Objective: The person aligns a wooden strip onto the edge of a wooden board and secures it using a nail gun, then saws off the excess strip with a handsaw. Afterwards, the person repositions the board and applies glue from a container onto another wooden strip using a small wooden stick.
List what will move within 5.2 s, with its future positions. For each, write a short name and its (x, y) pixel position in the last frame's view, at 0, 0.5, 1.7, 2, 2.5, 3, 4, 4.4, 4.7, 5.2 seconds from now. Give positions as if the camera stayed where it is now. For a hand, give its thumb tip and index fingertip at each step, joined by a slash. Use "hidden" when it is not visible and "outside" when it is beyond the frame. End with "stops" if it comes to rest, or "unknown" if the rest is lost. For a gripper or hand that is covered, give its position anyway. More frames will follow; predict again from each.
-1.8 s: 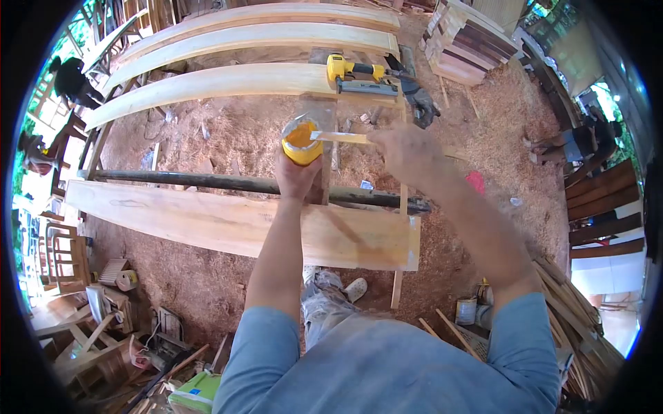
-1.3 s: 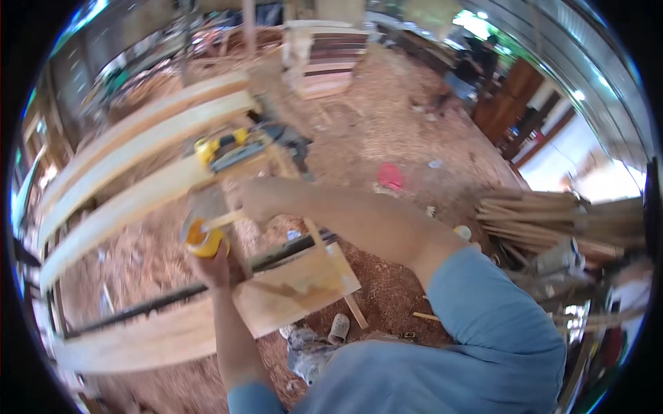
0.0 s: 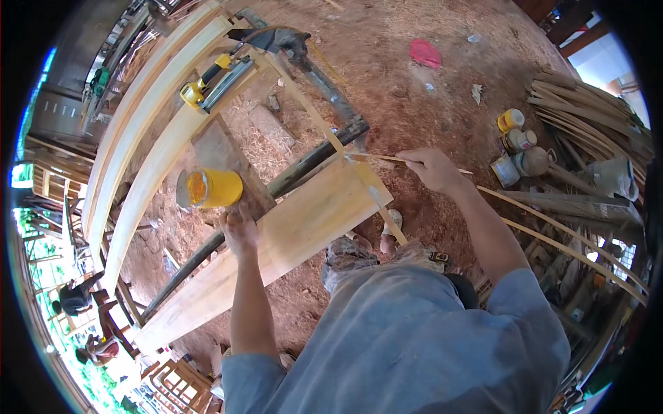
small wooden glue stick: (399, 159) (408, 174) (243, 193) (215, 170) (353, 109) (458, 113) (506, 58) (452, 7) outside (372, 5)
yellow glue container: (213, 188) (213, 188) (186, 218) (214, 189) stops
dark-bladed handsaw: (267, 39) (267, 39) (267, 39) (267, 39) (267, 39) (267, 39) (266, 32) (315, 58) (387, 96) (239, 100)
left hand: (242, 200)/(234, 212) (243, 201)/(235, 213) (214, 218)/(205, 215) (238, 206)/(219, 204) (266, 211)/(257, 211) (335, 211)/(317, 211) (308, 36)/(297, 37) (373, 93)/(358, 96) (467, 157)/(456, 160) (333, 111)/(327, 121)
right hand: (407, 160)/(400, 152) (419, 175)/(409, 168) (254, 194)/(245, 183) (222, 173)/(216, 165) (371, 108)/(362, 110) (466, 124)/(460, 124) (505, 65)/(505, 67) (456, 12)/(456, 15) (403, 1)/(405, 5) (387, 9)/(384, 11)

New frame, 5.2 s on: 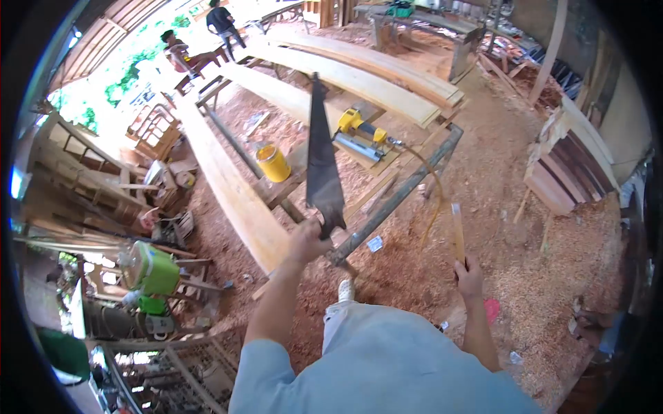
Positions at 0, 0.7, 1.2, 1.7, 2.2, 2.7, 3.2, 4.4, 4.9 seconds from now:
small wooden glue stick: (460, 246) (452, 355) (427, 319) (370, 290) (348, 287) (321, 216) (284, 155) (291, 185) (356, 257)
dark-bladed handsaw: (322, 166) (307, 123) stops
long thin wooden strip: (352, 209) (352, 209) (352, 209) (352, 209) (350, 237) (341, 233) stops
left hand: (326, 234)/(316, 231) (316, 162)/(314, 160) (257, 229)/(255, 229) (255, 295)/(250, 288) (291, 304)/(287, 301) (282, 297)/(279, 293) (244, 286)/(237, 281) (267, 182)/(264, 176) (285, 191)/(286, 184)
right hand: (458, 261)/(457, 259) (444, 354)/(448, 350) (419, 327)/(418, 326) (365, 305)/(364, 302) (340, 298)/(341, 296) (324, 241)/(324, 236) (300, 156)/(306, 153) (297, 203)/(304, 199) (347, 282)/(351, 273)

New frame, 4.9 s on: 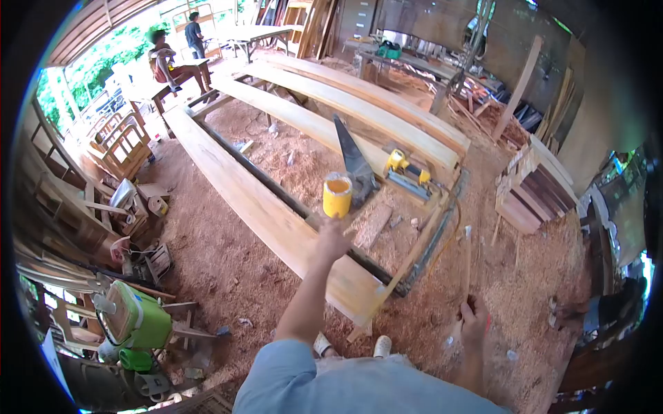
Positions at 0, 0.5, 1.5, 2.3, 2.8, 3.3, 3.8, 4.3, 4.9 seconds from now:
small wooden glue stick: (466, 277) (469, 287) (453, 319) (428, 336) (431, 338) (433, 334) (430, 337) (431, 339) (423, 351)
long thin wooden strip: (408, 263) (408, 263) (424, 275) (417, 279) stops
left hand: (351, 228)/(346, 220) (337, 340)/(331, 339) (385, 350)/(385, 345) (375, 349)/(375, 341) (377, 348)/(371, 351) (376, 349)/(375, 342) (377, 349)/(370, 350) (374, 350)/(376, 343) (376, 350)/(371, 350)
right hand: (463, 299)/(462, 292) (468, 303)/(467, 296) (458, 331)/(455, 321) (437, 342)/(434, 332) (441, 336)/(436, 328) (442, 333)/(436, 325) (439, 338)/(434, 329) (435, 345)/(429, 338) (433, 353)/(427, 347)

